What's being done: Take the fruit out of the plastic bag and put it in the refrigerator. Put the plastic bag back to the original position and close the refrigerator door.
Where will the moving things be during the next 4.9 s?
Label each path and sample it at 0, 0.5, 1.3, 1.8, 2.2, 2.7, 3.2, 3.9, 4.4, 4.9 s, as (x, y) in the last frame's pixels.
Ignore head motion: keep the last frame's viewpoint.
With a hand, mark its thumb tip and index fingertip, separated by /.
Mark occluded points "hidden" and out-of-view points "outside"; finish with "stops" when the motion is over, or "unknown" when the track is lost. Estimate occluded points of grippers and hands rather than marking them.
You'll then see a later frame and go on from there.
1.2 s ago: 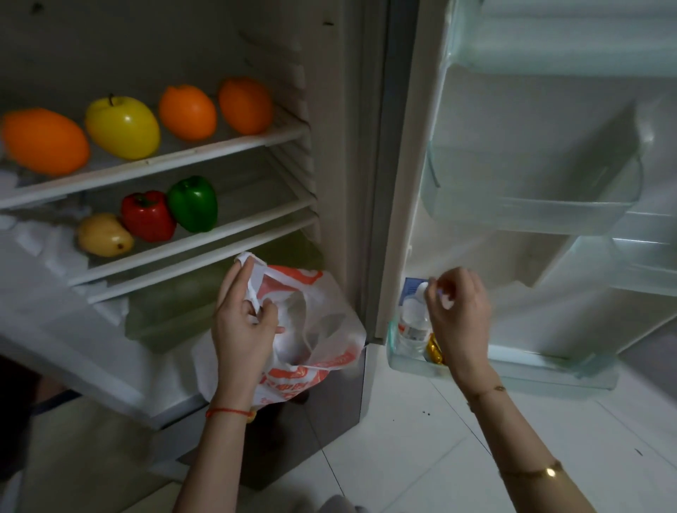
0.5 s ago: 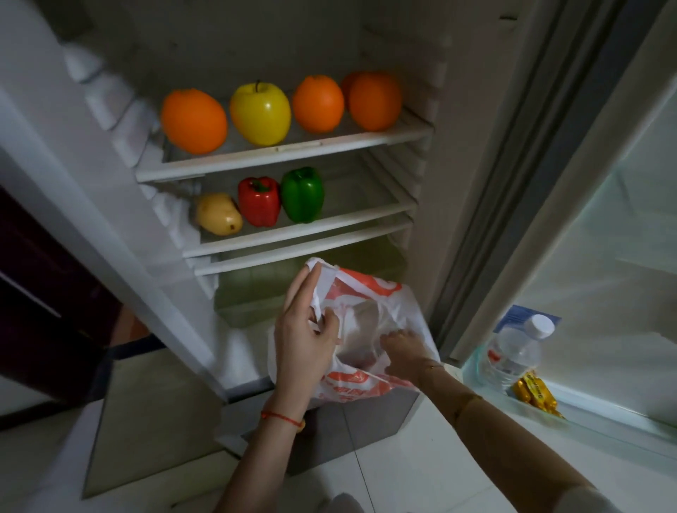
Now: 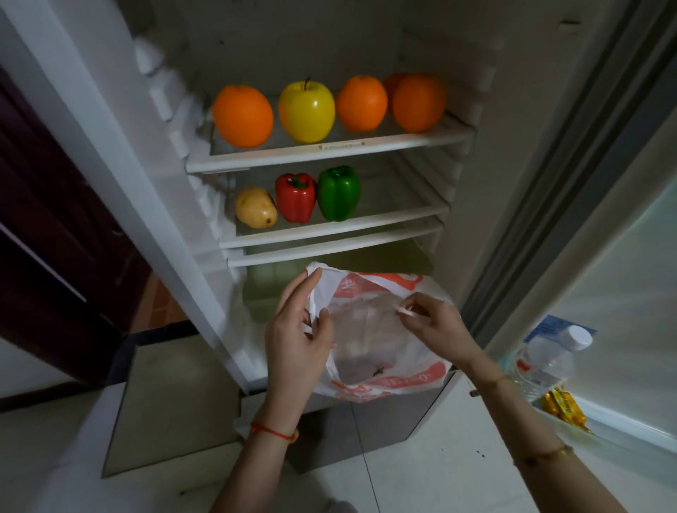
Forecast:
white plastic bag with red print: (372, 336) (310, 387) (213, 492) (170, 360) (189, 361) (221, 391) (206, 394) (203, 406) stops
left hand: (323, 311)/(320, 271) (238, 425)/(244, 404) (96, 429)/(84, 424) (95, 345)/(91, 341) (145, 352)/(149, 343) (152, 382)/(165, 380) (117, 382)/(121, 383) (239, 466)/(245, 431) outside outside
right hand: (399, 315)/(399, 314) (327, 375)/(328, 373) (90, 440)/(79, 445) (115, 340)/(115, 325) (143, 350)/(145, 332) (178, 386)/(184, 375) (169, 379)/(175, 359) (375, 492)/(386, 441) outside outside

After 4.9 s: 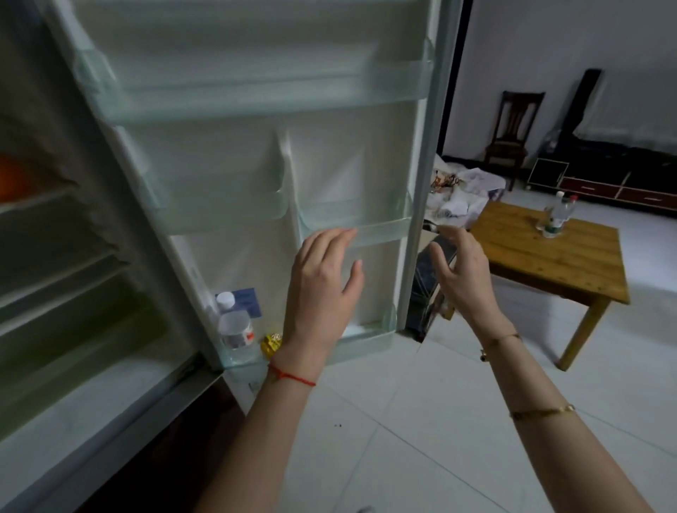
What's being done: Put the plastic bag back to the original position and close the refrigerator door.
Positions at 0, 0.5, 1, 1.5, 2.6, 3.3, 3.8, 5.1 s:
dark red refrigerator door with inner shelves: (286, 148) (269, 143) (266, 156) (292, 172) (172, 261) outside outside outside
left hand: (350, 261)/(348, 232) (408, 220)/(403, 205) (418, 235)/(409, 216) (467, 284)/(442, 247) outside outside outside outside
right hand: (432, 245)/(438, 231) (429, 177)/(429, 172) (442, 181)/(436, 176) (486, 223)/(465, 205) (404, 489)/(377, 406) outside outside outside

